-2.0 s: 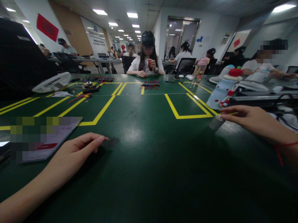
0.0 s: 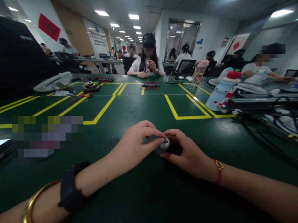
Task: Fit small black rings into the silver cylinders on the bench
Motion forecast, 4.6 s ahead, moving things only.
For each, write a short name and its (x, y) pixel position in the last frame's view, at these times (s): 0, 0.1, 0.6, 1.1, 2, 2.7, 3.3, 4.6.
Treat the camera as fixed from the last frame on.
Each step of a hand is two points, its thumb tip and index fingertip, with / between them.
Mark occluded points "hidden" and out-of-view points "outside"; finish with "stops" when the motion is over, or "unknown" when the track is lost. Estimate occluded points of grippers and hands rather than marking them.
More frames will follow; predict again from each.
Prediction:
silver cylinder: (163, 146) (163, 145) (163, 145) (173, 138) (219, 121) (219, 121) (219, 121) (201, 122)
small black ring: (165, 141) (165, 140) (160, 146) (156, 151) stops
left hand: (164, 139)/(167, 140) (164, 139)/(165, 142) (155, 144)/(156, 145) (152, 148)/(152, 144) (107, 133)/(110, 136) (107, 133)/(109, 136) (107, 133)/(109, 136) (109, 133)/(111, 137)
right hand: (165, 157)/(163, 136) (165, 158)/(162, 137) (165, 156)/(162, 140) (173, 146)/(172, 131) (156, 156)/(154, 152) (224, 115)/(224, 114) (222, 116)/(224, 114) (205, 124)/(205, 115)

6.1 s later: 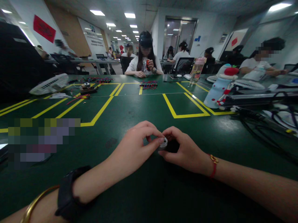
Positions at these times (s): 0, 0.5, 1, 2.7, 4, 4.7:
silver cylinder: (162, 144) (163, 144) (209, 120) (217, 120) (215, 118) (160, 145)
small black ring: hidden hidden (155, 150) hidden hidden (163, 140)
left hand: (163, 138)/(164, 140) (156, 151)/(156, 151) (108, 129)/(111, 131) (104, 132)/(107, 135) (104, 133)/(106, 135) (127, 135)/(129, 135)
right hand: (162, 154)/(161, 139) (164, 153)/(163, 139) (206, 123)/(213, 115) unknown

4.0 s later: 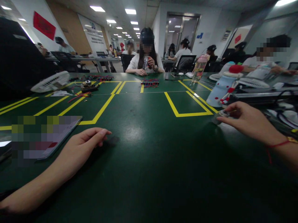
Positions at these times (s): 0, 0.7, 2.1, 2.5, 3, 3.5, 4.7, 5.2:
silver cylinder: (219, 118) (164, 144) (168, 143) (226, 119) stops
small black ring: hidden (166, 139) (158, 151) (158, 151) (158, 151) hidden hidden hidden
left hand: (106, 131)/(109, 134) (130, 134)/(132, 134) (153, 144)/(156, 143) (100, 128)/(103, 132) (102, 131)/(105, 136) (103, 132)/(106, 137) (101, 134)/(104, 138) (100, 134)/(103, 138)
right hand: (217, 119)/(224, 113) (166, 153)/(165, 136) (170, 150)/(168, 135) (221, 122)/(225, 114) (179, 149)/(174, 137) (214, 113)/(212, 112) (233, 114)/(232, 112) (231, 115)/(232, 114)

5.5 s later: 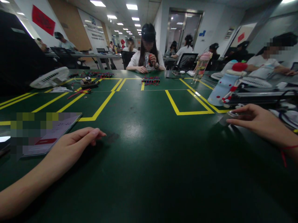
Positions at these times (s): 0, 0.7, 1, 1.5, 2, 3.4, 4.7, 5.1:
silver cylinder: (228, 118) (174, 138) (166, 141) (168, 141) (167, 142) (224, 117) stops
small black ring: hidden (177, 131) (168, 136) (169, 136) hidden hidden hidden hidden
left hand: (99, 131)/(102, 135) (102, 130)/(105, 135) (118, 132)/(119, 134) (168, 133)/(169, 134) (158, 147)/(160, 148) (105, 128)/(107, 130) stops
right hand: (227, 122)/(233, 113) (178, 144)/(177, 130) (168, 150)/(166, 135) (168, 151)/(168, 129) (169, 151)/(167, 130) (163, 148)/(161, 145) (230, 111)/(233, 110) (229, 112)/(230, 110)

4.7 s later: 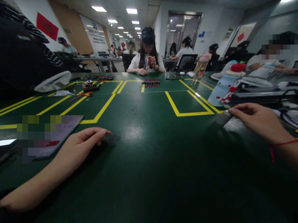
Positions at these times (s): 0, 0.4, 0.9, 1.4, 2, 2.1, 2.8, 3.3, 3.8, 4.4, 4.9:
silver cylinder: (224, 118) (224, 118) (215, 116) (167, 143) (167, 143) (168, 143) (167, 143) (210, 119) (217, 116) stops
small black ring: hidden hidden hidden (170, 139) (169, 138) (168, 139) (162, 146) (159, 150) (159, 150) hidden hidden
left hand: (106, 132)/(108, 133) (106, 132)/(108, 133) (107, 132)/(109, 133) (112, 132)/(113, 135) (167, 136)/(170, 138) (169, 137)/(171, 137) (160, 151)/(161, 149) (105, 125)/(109, 127) (106, 128)/(108, 131) (107, 130)/(110, 133) (109, 131)/(110, 134)
right hand: (230, 111)/(232, 111) (229, 113)/(230, 111) (212, 121)/(219, 110) (171, 152)/(166, 138) (170, 154)/(168, 133) (169, 154)/(168, 134) (170, 153)/(167, 134) (208, 123)/(210, 111) (215, 118)/(220, 108) (168, 144)/(166, 141) (224, 110)/(226, 111)

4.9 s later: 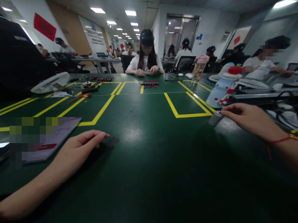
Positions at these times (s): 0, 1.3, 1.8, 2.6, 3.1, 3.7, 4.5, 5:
silver cylinder: (216, 118) (216, 118) (216, 118) (216, 118) (215, 119) (195, 124) (169, 147) (172, 147)
left hand: (108, 133)/(109, 137) (106, 135)/(107, 136) (105, 135)/(107, 137) (106, 135)/(107, 136) (106, 135)/(107, 137) (107, 135)/(108, 136) (113, 137)/(114, 137) (174, 140)/(177, 140)
right hand: (222, 112)/(224, 113) (221, 113)/(222, 112) (221, 113)/(222, 112) (220, 113)/(222, 113) (216, 119)/(222, 113) (198, 129)/(201, 117) (175, 158)/(171, 143) (173, 158)/(170, 138)

